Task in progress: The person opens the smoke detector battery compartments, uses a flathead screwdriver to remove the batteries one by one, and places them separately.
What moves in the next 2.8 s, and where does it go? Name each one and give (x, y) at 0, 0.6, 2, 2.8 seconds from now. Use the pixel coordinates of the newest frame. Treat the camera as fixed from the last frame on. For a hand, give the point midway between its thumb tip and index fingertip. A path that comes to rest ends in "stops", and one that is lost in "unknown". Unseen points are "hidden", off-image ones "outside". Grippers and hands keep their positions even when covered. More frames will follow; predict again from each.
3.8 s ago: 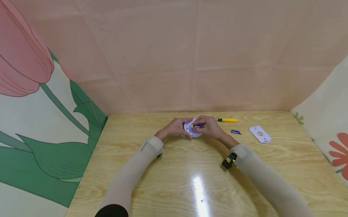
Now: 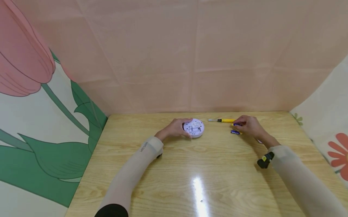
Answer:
right hand: (240, 126) (240, 126) (244, 123) (257, 125)

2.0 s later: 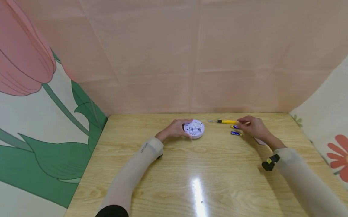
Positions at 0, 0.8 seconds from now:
right hand: (244, 124) (257, 126)

